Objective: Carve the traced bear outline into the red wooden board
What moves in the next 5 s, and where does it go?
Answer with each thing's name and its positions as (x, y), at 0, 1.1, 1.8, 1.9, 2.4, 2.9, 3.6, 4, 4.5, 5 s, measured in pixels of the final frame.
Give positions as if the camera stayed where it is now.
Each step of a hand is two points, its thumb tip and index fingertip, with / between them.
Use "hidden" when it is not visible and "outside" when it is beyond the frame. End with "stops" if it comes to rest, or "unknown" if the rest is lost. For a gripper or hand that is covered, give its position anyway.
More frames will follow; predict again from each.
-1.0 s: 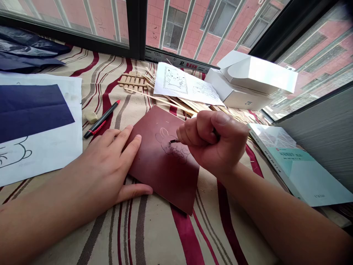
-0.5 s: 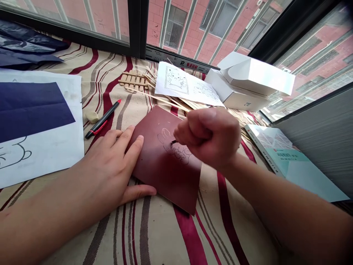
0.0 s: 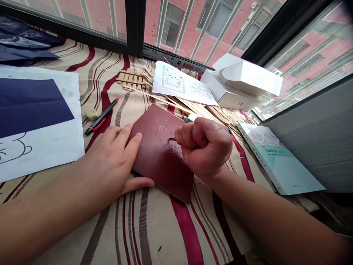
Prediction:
small dark carving knife: (173, 139) (179, 140) (187, 132) (187, 133) (181, 135) (181, 136) (179, 136) (174, 135) (176, 139) (178, 136)
right hand: (197, 118)/(209, 145) (217, 103)/(212, 138) (244, 100)/(220, 139) (247, 103)/(218, 140) (219, 113)/(216, 142) (223, 112)/(215, 142) (202, 112)/(213, 142) (196, 114)/(212, 134) (208, 125)/(210, 153) (216, 116)/(216, 140)

